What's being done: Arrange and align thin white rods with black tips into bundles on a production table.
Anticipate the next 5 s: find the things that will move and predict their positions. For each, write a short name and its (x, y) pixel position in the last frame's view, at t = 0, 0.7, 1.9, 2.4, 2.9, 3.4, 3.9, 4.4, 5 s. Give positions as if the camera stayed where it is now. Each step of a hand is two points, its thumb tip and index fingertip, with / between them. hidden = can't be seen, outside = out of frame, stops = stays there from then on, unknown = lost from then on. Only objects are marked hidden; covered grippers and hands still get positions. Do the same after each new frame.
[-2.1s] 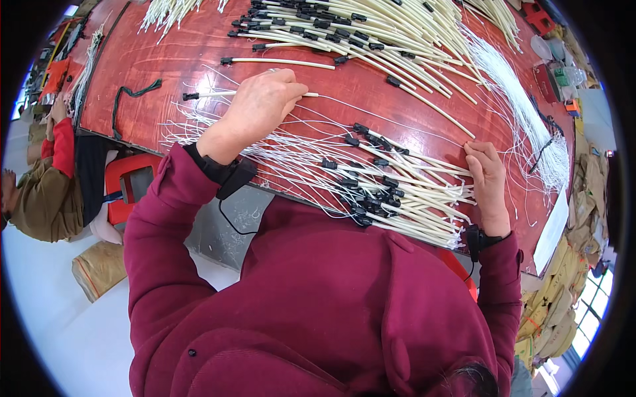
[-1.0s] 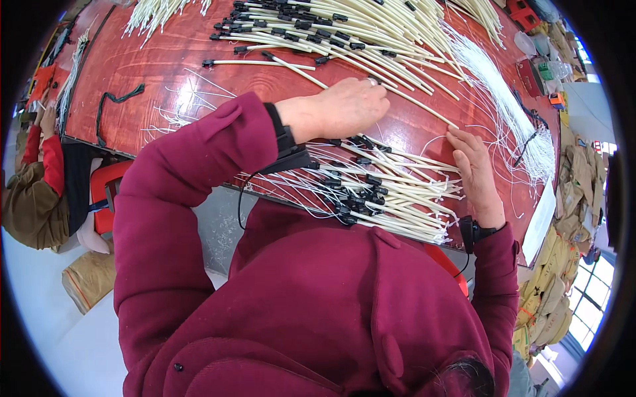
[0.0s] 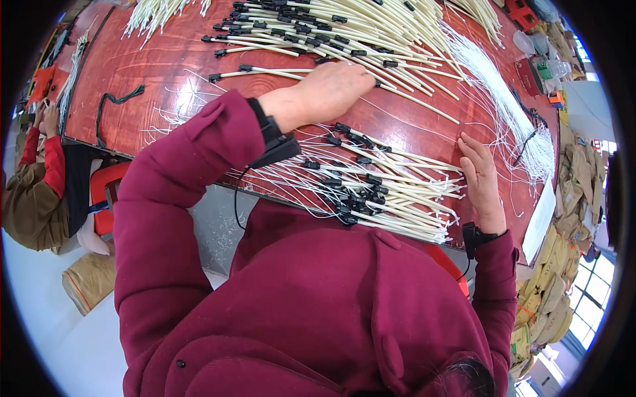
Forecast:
cream rod with black tip: (301, 71) (381, 96) (377, 122) (402, 151) stops
cream rod with black tip: (417, 101) (417, 101) (417, 101) (417, 101) (417, 101) (417, 101) (425, 90) (435, 120) (427, 118)
thin white string: (407, 123) (381, 97) (335, 106) (310, 120) hidden hidden hidden hidden hidden
thin white string: hidden hidden hidden hidden hidden (480, 106) (468, 133) (437, 136) (438, 137)
left hand: (356, 94)/(359, 89) (393, 102)/(395, 88) (364, 117)/(362, 102) (184, 130)/(180, 122) (403, 110)/(402, 102) (408, 87)/(410, 85) (425, 95)/(423, 85) (423, 124)/(420, 114) (419, 121)/(418, 116)
right hand: (464, 158)/(461, 140) (448, 153)/(452, 125) (422, 160)/(425, 153) (441, 218)/(445, 192) (443, 175)/(446, 151) (480, 126)/(480, 105) (472, 155)/(470, 134) (451, 159)/(441, 135) (454, 161)/(443, 138)

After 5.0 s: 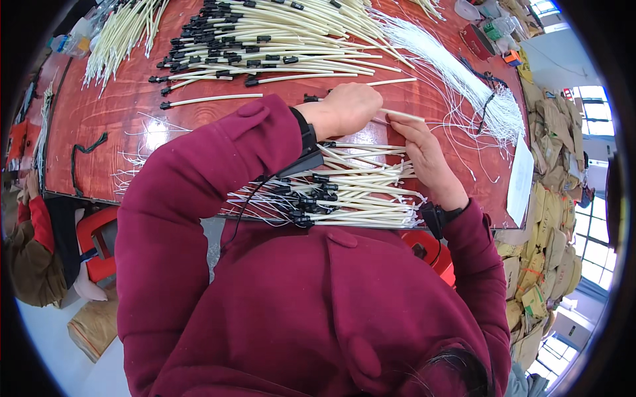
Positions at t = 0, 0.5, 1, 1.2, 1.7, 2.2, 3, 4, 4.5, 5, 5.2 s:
cream rod with black tip: (370, 107) (283, 108) (223, 108) (214, 125) (222, 122) (227, 120) (309, 110) (274, 114) (171, 140) (266, 88) (326, 78)
thin white string: (388, 123) (366, 117) (349, 118) (349, 118) (348, 118) (349, 118) (351, 112) (343, 110) (333, 107) (284, 115) (240, 51)
left hand: (366, 113)/(364, 108) (288, 107)/(284, 106) (245, 102)/(244, 98) (233, 119)/(237, 113) (239, 118)/(243, 113) (247, 114)/(251, 108) (255, 79)/(252, 74) (151, 70)/(160, 65) unknown
right hand: (409, 143)/(393, 123) (425, 144)/(410, 119) (423, 146)/(409, 122) (424, 145)/(409, 122) (424, 145)/(408, 123) (424, 143)/(408, 122) (393, 128)/(389, 100) (356, 107)/(353, 73) (278, 117)/(257, 82) (269, 124)/(267, 112) (353, 107)/(356, 101)

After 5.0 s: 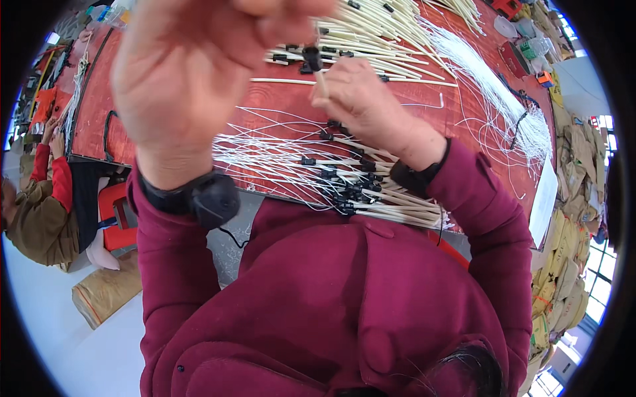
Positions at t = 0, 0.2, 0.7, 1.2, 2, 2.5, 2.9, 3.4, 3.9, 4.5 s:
cream rod with black tip: (319, 75) (375, 74) (385, 145) hidden hidden hidden hidden hidden hidden hidden
cream rod with black tip: (417, 80) (417, 80) (417, 80) (417, 80) (367, 89) (389, 86) (434, 84) (451, 101) (403, 96) (352, 76)
thin white string: (343, 99) (305, 35) (304, 137) hidden hidden hidden hidden hidden hidden hidden
thin white string: hidden hidden hidden (460, 99) (447, 99) (450, 99) (457, 114) (458, 125) (459, 117) (393, 107)
left hand: outside (86, 58)/(91, 50) (140, 133)/(143, 132) (374, 78)/(367, 69) (324, 96)/(323, 85) (370, 87)/(369, 83) (425, 91)/(424, 82) (444, 105)/(448, 100) (396, 96)/(391, 91) (349, 89)/(338, 87)
right hand: (320, 109)/(318, 98) (399, 104)/(403, 98) (418, 210)/(421, 182) (438, 154)/(439, 130) (441, 136)/(453, 118) (442, 137)/(450, 117) (456, 156)/(455, 147) (460, 159)/(455, 147) (465, 153)/(464, 133) (433, 150)/(436, 121)

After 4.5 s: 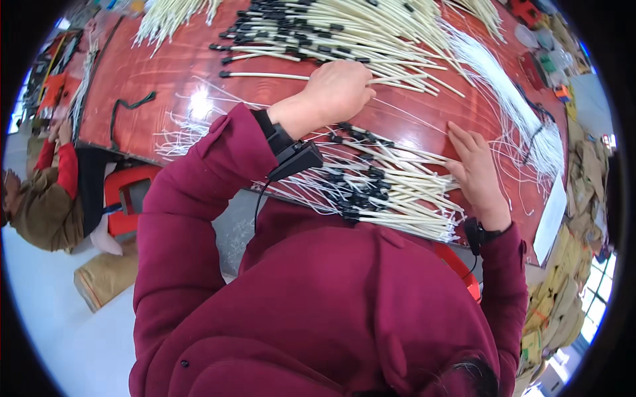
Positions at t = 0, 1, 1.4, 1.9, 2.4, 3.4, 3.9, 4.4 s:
cream rod with black tip: hidden (303, 82) (243, 98) (254, 98) (255, 95) (377, 109) (406, 137) (406, 149)
thin white string: (409, 115) (388, 116) (384, 114) (384, 115) (384, 114) (377, 109) (322, 102) hidden
left hand: (365, 91)/(354, 88) (311, 86)/(298, 83) (259, 96)/(260, 92) (266, 97)/(268, 92) (268, 95)/(270, 90) (327, 75)/(314, 71) (163, 69)/(167, 72) (316, 70)/(310, 62)
right hand: (445, 162)/(451, 131) (445, 165)/(451, 133) (445, 166)/(451, 132) (441, 165)/(451, 132) (439, 165)/(451, 132) (423, 129)/(422, 110) (464, 158)/(468, 156) (489, 164)/(483, 140)

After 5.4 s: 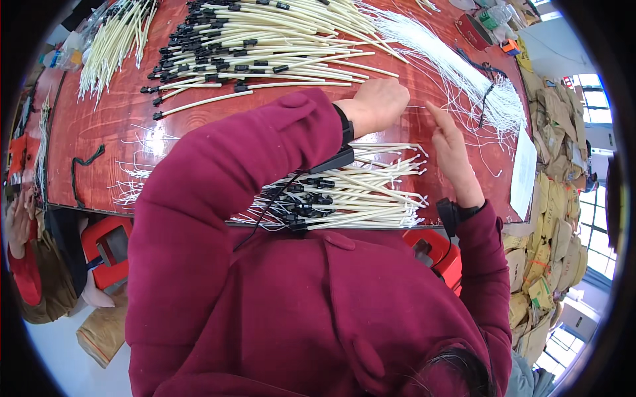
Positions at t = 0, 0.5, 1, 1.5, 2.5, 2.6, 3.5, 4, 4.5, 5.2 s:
cream rod with black tip: (202, 102) (202, 102) (202, 102) (199, 102) (187, 131) (187, 131) (291, 107) (298, 107) (338, 158) hidden
thin white string: (417, 107) (351, 104) (321, 108) (318, 108) (319, 108) (319, 108) (325, 110) (299, 107) (227, 143) hidden
left hand: (392, 110)/(389, 103) (278, 105)/(278, 102) (254, 111)/(247, 111) (235, 96)/(230, 91) (216, 121)/(217, 115) (216, 121)/(218, 115) (323, 112)/(326, 107) (242, 102)/(233, 99) (94, 123)/(99, 124) (243, 74)/(238, 68)
right hand: (436, 132)/(426, 102) (409, 126)/(406, 97) (387, 141)/(390, 104) (384, 144)/(390, 105) (380, 144)/(390, 106) (380, 144)/(389, 106) (363, 151)/(365, 107) (362, 114)/(359, 103) (428, 162)/(434, 158) (417, 96)/(430, 81)

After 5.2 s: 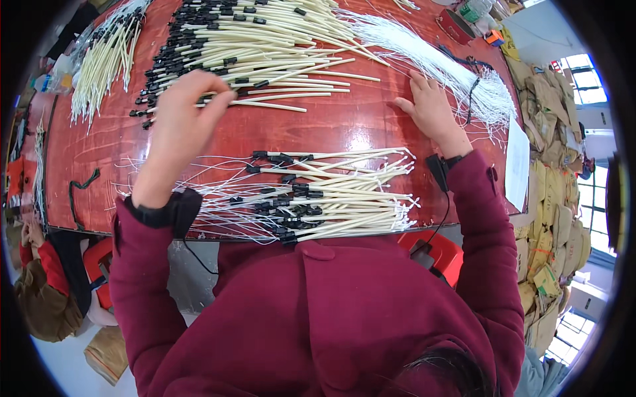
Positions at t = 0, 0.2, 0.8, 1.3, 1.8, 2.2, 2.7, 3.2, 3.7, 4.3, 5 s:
cream rod with black tip: (260, 104) (260, 104) (260, 104) (260, 104) (260, 104) (260, 104) (230, 109) (169, 153) (172, 151) (284, 121) (296, 125)
thin white string: hidden (411, 86) (393, 88) (384, 130) (320, 125) (318, 126) (311, 130) (303, 129) (306, 129) (305, 123) (243, 129)
left hand: (223, 92)/(218, 87) (295, 91)/(286, 85) (327, 124)/(319, 114) (363, 124)/(362, 115) (248, 125)/(242, 120) (269, 117)/(264, 105) (249, 116)/(252, 109) (199, 142)/(200, 136) (202, 140)/(203, 134) (318, 132)/(317, 125) (200, 92)/(195, 96)
right hand: (402, 97)/(413, 81) (412, 124)/(422, 105) (399, 119)/(412, 94) (390, 161)/(399, 126) (386, 165)/(391, 116) (385, 168)/(387, 121) (384, 167)/(385, 123) (380, 166)/(385, 124) (378, 166)/(385, 124) (354, 159)/(354, 114) (358, 120)/(358, 117)

